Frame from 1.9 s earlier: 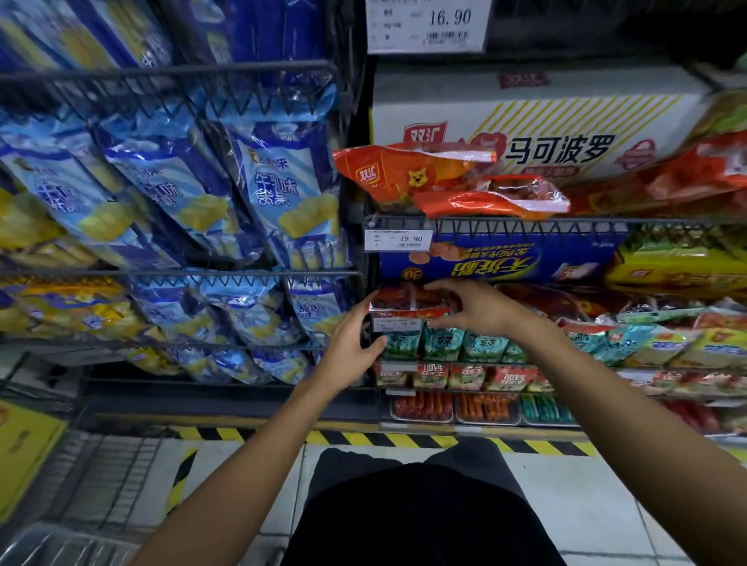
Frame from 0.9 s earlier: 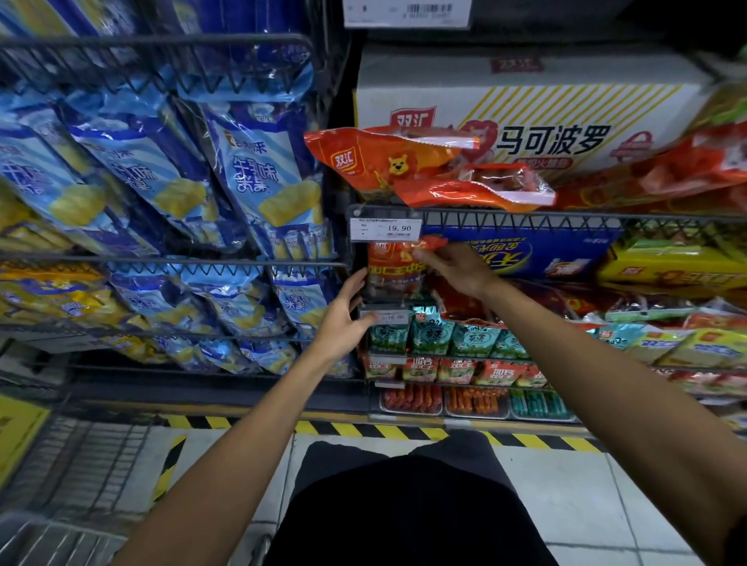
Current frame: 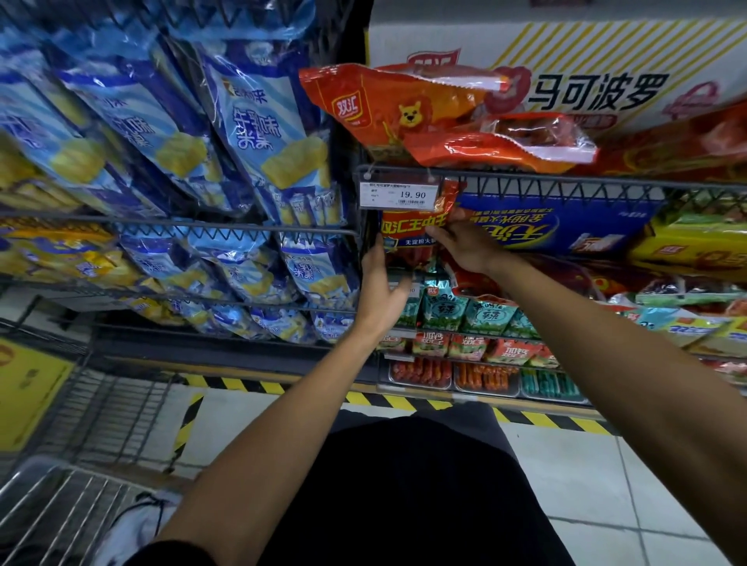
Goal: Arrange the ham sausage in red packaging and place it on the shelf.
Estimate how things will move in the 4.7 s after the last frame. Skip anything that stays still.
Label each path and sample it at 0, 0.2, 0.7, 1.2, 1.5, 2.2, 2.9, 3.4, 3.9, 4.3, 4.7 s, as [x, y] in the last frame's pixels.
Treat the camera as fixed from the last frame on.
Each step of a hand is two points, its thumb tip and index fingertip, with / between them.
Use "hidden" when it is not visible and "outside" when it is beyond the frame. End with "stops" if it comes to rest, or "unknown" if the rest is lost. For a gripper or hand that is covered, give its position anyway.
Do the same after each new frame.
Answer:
red ham sausage pack: [469, 280] [469, 280] [469, 280] [469, 280] [469, 280] [488, 277] [486, 241] [487, 231] stops
left hand: [410, 276]/[383, 233] [403, 280]/[378, 238] [394, 295]/[405, 243] [416, 312]/[420, 258] [445, 328]/[454, 278] [457, 293]/[458, 255] [470, 256]/[450, 242] [451, 270]/[451, 236] [466, 282]/[459, 231] [457, 284]/[474, 238] [459, 281]/[469, 239]
right hand: [426, 230]/[430, 228] [423, 230]/[432, 236] [437, 252]/[434, 238] [488, 281]/[480, 254] [524, 309]/[522, 259] [517, 315]/[505, 261] [509, 259]/[502, 252] [511, 228]/[508, 251] [505, 228]/[513, 251] [502, 230]/[507, 252] [508, 247]/[501, 239]

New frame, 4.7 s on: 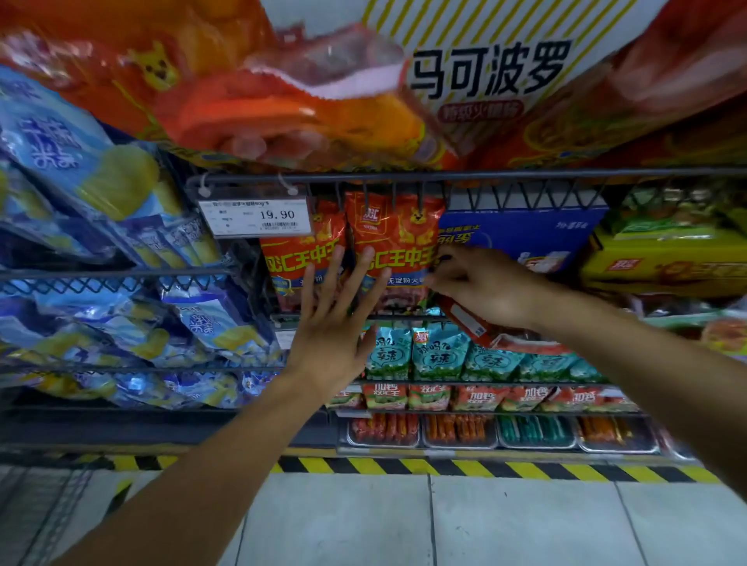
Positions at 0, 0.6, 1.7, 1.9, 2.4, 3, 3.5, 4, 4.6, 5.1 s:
red ham sausage pack: [496, 330] [496, 330] [523, 317] [518, 319] [492, 263] [481, 257] [485, 249] [494, 249] [502, 241] [502, 241]
left hand: [378, 322]/[381, 269] [427, 419]/[420, 329] [497, 351]/[501, 293] [491, 348]/[490, 293] [472, 260]/[459, 250] [435, 307]/[428, 263] [448, 290]/[439, 253] [434, 313]/[462, 254] [444, 307]/[463, 248] [560, 352]/[563, 284]
right hand: [422, 275]/[419, 267] [566, 400]/[574, 296] [577, 368]/[565, 295] [569, 358]/[561, 300] [543, 254]/[540, 257] [504, 249]/[500, 269] [510, 230]/[514, 271] [531, 256]/[525, 240] [564, 294]/[548, 263] [655, 351]/[633, 268]

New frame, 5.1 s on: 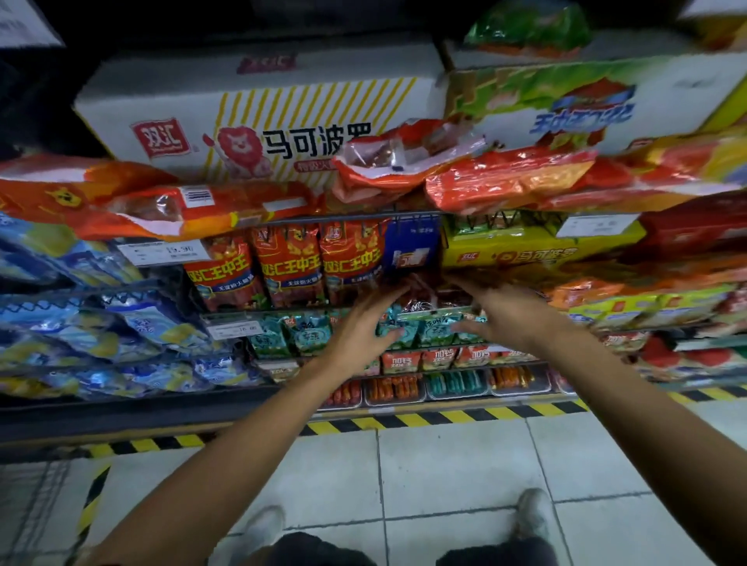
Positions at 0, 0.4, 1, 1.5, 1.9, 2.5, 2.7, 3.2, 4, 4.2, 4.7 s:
red ham sausage pack: [426, 294] [428, 294] [419, 266] [419, 272] [409, 298] [400, 357] [416, 365] [441, 363] [435, 280] [431, 266] [423, 264]
left hand: [405, 328]/[405, 280] [407, 318]/[398, 282] [398, 264]/[397, 268] [394, 281]/[397, 278] [399, 318]/[362, 274] [408, 371]/[380, 353] [415, 381]/[406, 373] [408, 371]/[403, 302] [417, 302]/[403, 279] [410, 280]/[394, 268] [373, 276]/[379, 273]
right hand: [451, 324]/[445, 267] [448, 306]/[441, 270] [438, 263]/[447, 264] [436, 265]/[454, 273] [438, 274]/[449, 297] [439, 385]/[422, 370] [453, 382]/[443, 372] [462, 371]/[460, 341] [453, 287]/[458, 274] [449, 264]/[455, 258] [441, 256]/[446, 267]

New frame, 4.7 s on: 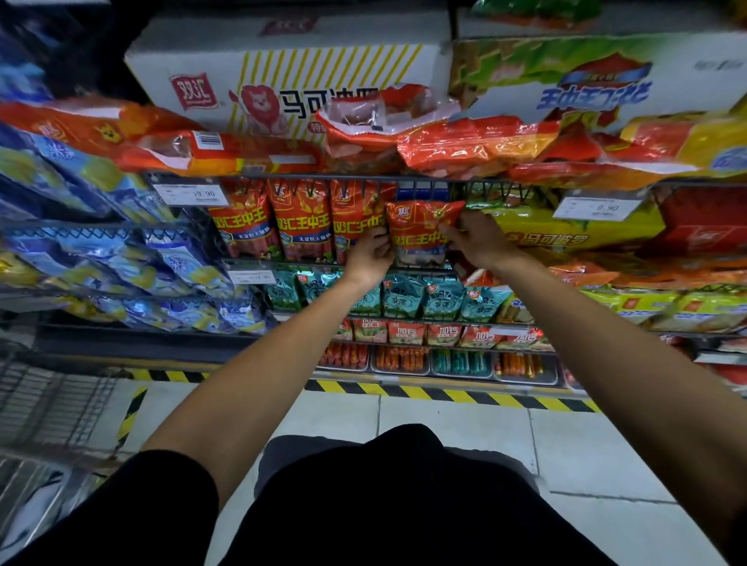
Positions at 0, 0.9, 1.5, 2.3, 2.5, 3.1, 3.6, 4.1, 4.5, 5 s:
red ham sausage pack: [476, 273] [476, 273] [476, 273] [493, 269] [493, 273] [488, 245] [487, 232] [483, 230] [486, 227] [492, 228]
left hand: [374, 238]/[381, 237] [399, 264]/[388, 235] [471, 300]/[461, 264] [470, 297]/[468, 257] [466, 299]/[465, 257] [460, 263]/[464, 258] [460, 242]/[459, 238] [451, 278]/[453, 237] [458, 273]/[459, 239] [458, 288]/[473, 238]
right hand: [439, 225]/[445, 237] [441, 221]/[447, 229] [535, 280]/[531, 251] [520, 295]/[527, 256] [520, 291]/[527, 251] [518, 245]/[520, 256] [511, 227]/[513, 246] [492, 236]/[497, 241] [502, 219]/[515, 242] [539, 257]/[531, 248]

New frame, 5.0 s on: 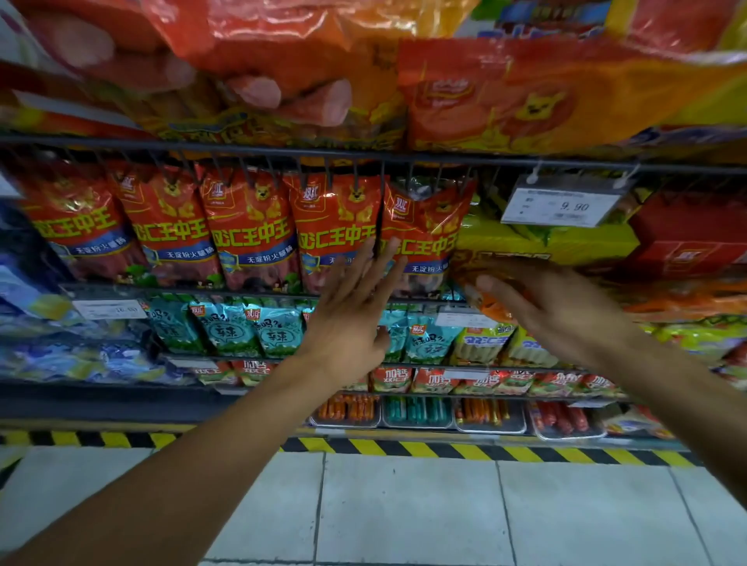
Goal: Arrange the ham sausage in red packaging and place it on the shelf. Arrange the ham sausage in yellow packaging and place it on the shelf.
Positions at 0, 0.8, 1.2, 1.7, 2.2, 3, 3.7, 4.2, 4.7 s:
yellow-orange ham sausage pack: [490, 301] [490, 301] [509, 303] [508, 276] [498, 263] [497, 264] [495, 261] [506, 262] [512, 257]
left hand: [387, 323]/[401, 254] [468, 370]/[472, 285] [488, 347]/[492, 277] [497, 291]/[476, 260] [478, 288]/[473, 267] [491, 302]/[470, 254] [491, 307]/[475, 257] [483, 314]/[491, 254] [531, 346]/[534, 278]
right hand: [486, 277]/[478, 267] [564, 343]/[567, 266] [555, 322]/[544, 278] [555, 266]/[544, 252] [551, 261]/[539, 260] [538, 257]/[536, 280] [536, 254]/[529, 266] [547, 271]/[542, 267] [672, 314]/[671, 261]

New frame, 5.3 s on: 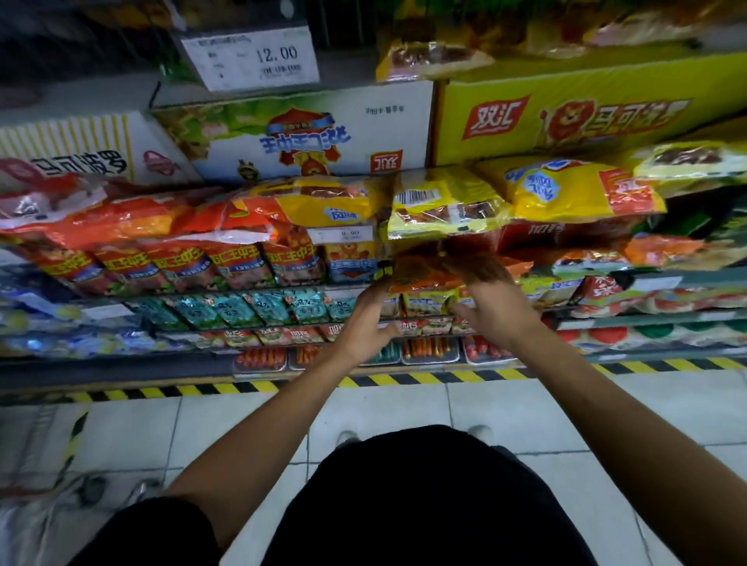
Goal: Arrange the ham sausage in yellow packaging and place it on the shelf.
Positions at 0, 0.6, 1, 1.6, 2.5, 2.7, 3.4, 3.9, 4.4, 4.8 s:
yellow-orange ham sausage pack: [423, 275] [427, 277] [418, 260] [411, 254] [405, 244] stops
left hand: [403, 321]/[401, 276] [413, 311]/[395, 278] [395, 300]/[380, 264] [409, 283]/[385, 245] [401, 284]/[378, 250] [404, 287]/[379, 251] [413, 304]/[403, 258] [406, 301]/[409, 256] [417, 304]/[417, 262] [469, 292]/[457, 250]
right hand: [452, 307]/[449, 261] [443, 288]/[440, 256] [438, 256]/[446, 254] [439, 251]/[445, 256] [420, 241]/[429, 254] [424, 245]/[438, 259] [429, 269]/[426, 250] [417, 241]/[432, 251] [465, 250]/[465, 256] [495, 280]/[499, 252]

